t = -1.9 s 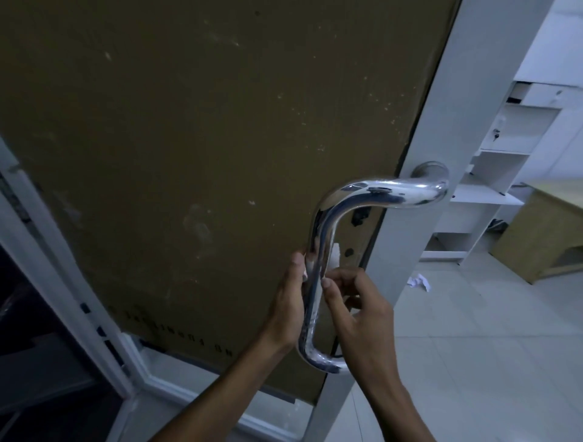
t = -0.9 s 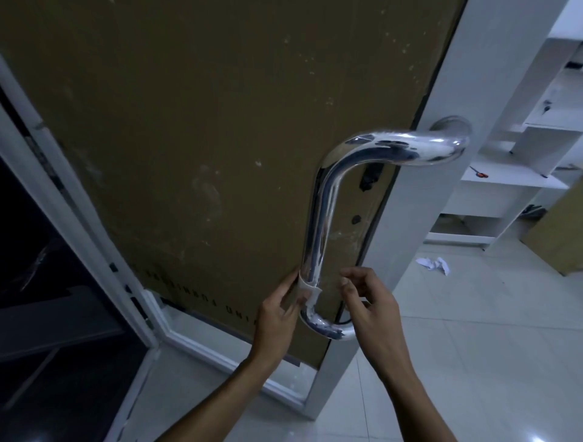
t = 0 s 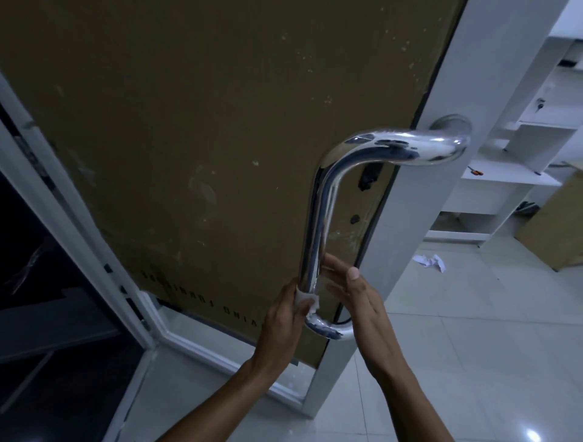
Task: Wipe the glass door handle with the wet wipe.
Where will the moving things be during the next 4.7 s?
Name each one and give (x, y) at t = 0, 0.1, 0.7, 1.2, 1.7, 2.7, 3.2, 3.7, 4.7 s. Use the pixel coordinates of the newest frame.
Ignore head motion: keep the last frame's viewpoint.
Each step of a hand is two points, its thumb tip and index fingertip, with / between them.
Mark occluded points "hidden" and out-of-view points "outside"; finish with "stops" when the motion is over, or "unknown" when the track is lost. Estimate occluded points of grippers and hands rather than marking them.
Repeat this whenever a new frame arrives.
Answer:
small white wet wipe: (307, 300) (309, 294) (304, 314) (297, 302) (296, 298) (292, 285) (296, 322) (285, 321) (316, 290)
left hand: (314, 301)/(312, 285) (318, 296)/(308, 275) (314, 312)/(303, 291) (301, 302)/(303, 288) (299, 299)/(308, 291) (294, 286)/(308, 289) (297, 322)/(305, 318) (283, 319)/(294, 300) (283, 290)/(293, 274)
right hand: (353, 270)/(322, 256) (354, 270)/(322, 256) (352, 269)/(322, 258) (350, 272)/(321, 261) (351, 271)/(321, 261) (351, 273)/(320, 262) (326, 314)/(317, 303) (289, 333)/(289, 321) (315, 304)/(321, 272)

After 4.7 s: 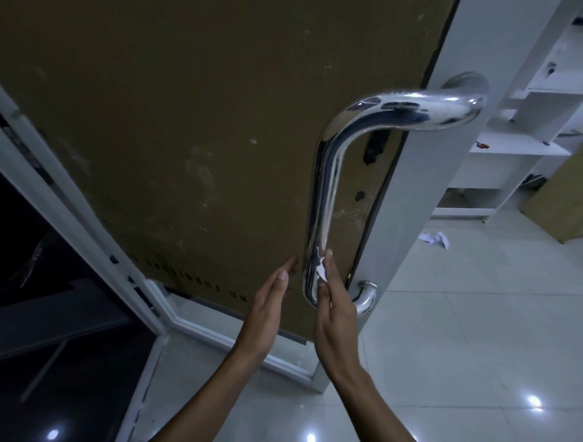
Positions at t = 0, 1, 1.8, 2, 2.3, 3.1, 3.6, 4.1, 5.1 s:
small white wet wipe: (322, 270) (302, 247) (318, 284) (317, 285) (312, 280) (321, 243) (321, 275) (313, 289) (341, 150)
left hand: (287, 271)/(298, 255) (280, 268)/(294, 252) (285, 284)/(294, 270) (286, 287)/(292, 273) (281, 288)/(291, 274) (291, 266)/(297, 250) (287, 281)/(296, 264) (295, 273)/(302, 255) (297, 208)/(308, 187)
right hand: (321, 284)/(326, 252) (329, 240)/(307, 237) (320, 292)/(310, 283) (325, 287)/(313, 270) (315, 285)/(308, 279) (321, 256)/(329, 217) (314, 282)/(318, 251) (314, 288)/(303, 290) (350, 140)/(330, 161)

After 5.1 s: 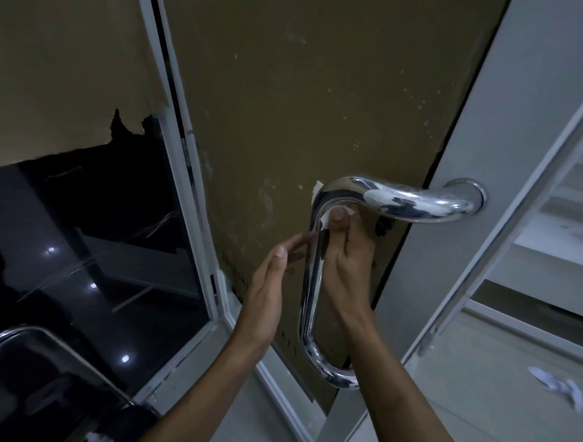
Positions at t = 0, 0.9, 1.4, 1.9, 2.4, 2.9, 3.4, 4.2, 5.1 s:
small white wet wipe: (330, 212) (309, 325) (316, 275) (336, 210) (393, 237) (464, 229) (454, 215) (440, 195) hidden
left hand: (282, 246)/(309, 235) (290, 288)/(308, 278) (285, 260)/(301, 244) (289, 221)/(312, 203) (294, 213)/(317, 194) (302, 213)/(317, 184) (301, 208)/(324, 184) (299, 200)/(323, 172) (271, 204)/(310, 198)
right hand: (342, 206)/(316, 218) (306, 332)/(299, 336) (310, 272)/(317, 248) (338, 202)/(344, 189) (403, 227)/(415, 215) (462, 222)/(490, 191) (373, 191)/(370, 170) (444, 185)/(421, 191) (304, 224)/(300, 214)

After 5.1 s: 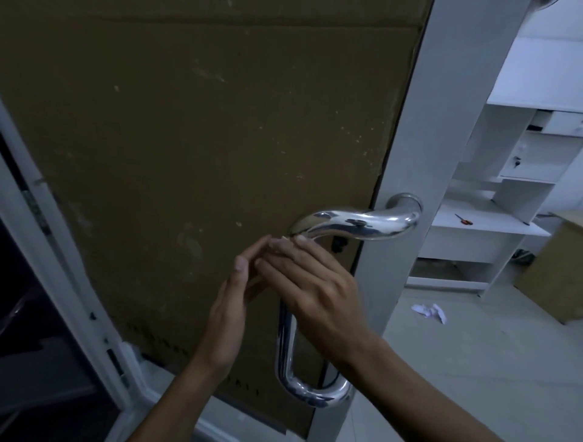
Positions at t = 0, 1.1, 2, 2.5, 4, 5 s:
small white wet wipe: hidden (302, 274) (301, 331) (286, 307) (415, 225) (288, 265)
left hand: (245, 258)/(272, 237) (254, 275)/(277, 256) (293, 325)/(291, 295) (276, 305)/(278, 299) (399, 219)/(396, 198) (292, 265)/(276, 234)
right hand: (279, 267)/(266, 257) (311, 256)/(288, 242) (317, 311)/(290, 314) (289, 313)/(286, 291) (462, 240)/(440, 239) (380, 280)/(361, 287)

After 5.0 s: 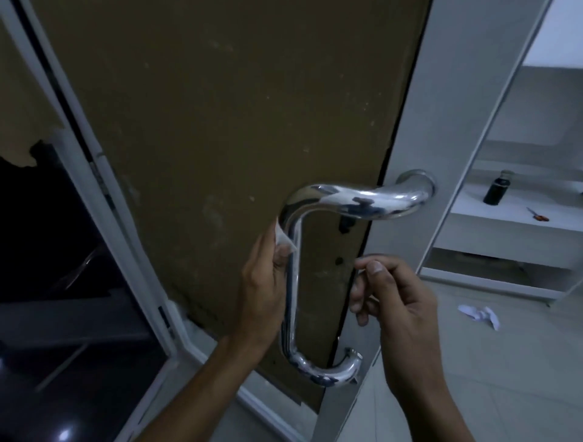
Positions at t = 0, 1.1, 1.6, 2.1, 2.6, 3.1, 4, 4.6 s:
small white wet wipe: (283, 240) (286, 362) (280, 336) (278, 343) (269, 363) (277, 364) (294, 294) (287, 286)
left hand: (285, 240)/(277, 208) (293, 361)/(296, 357) (284, 347)/(275, 326) (283, 338)/(291, 331) (265, 367)/(274, 372) (268, 370)/(288, 356) (248, 305)/(272, 284) (246, 301)/(282, 293)
right hand: (373, 263)/(351, 268) (322, 359)/(312, 365) (325, 353)/(314, 360) (327, 348)/(315, 355) (302, 376)/(299, 371) (278, 380)/(278, 351) (298, 300)/(305, 265) (282, 301)/(306, 264)

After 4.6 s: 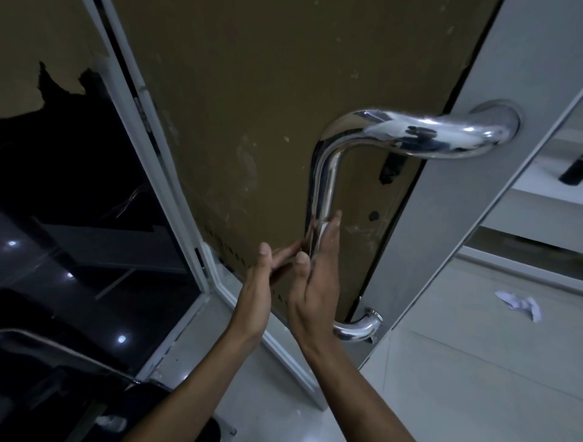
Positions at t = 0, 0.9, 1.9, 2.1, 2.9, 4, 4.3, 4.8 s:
small white wet wipe: (314, 234) (304, 220) hidden hidden (307, 187) (312, 217) (314, 224) hidden
left hand: (269, 243)/(307, 242) (255, 234)/(304, 242) (253, 222)/(302, 235) (238, 212)/(284, 214) (246, 207)/(294, 219) (256, 207)/(301, 220) (253, 205)/(298, 219) (253, 203)/(299, 214)
right hand: (307, 248)/(337, 213) (293, 244)/(316, 212) (298, 209)/(325, 169) (293, 246)/(300, 225) (285, 217)/(320, 178) (293, 260)/(305, 227) (284, 235)/(312, 205) (291, 197)/(355, 164)

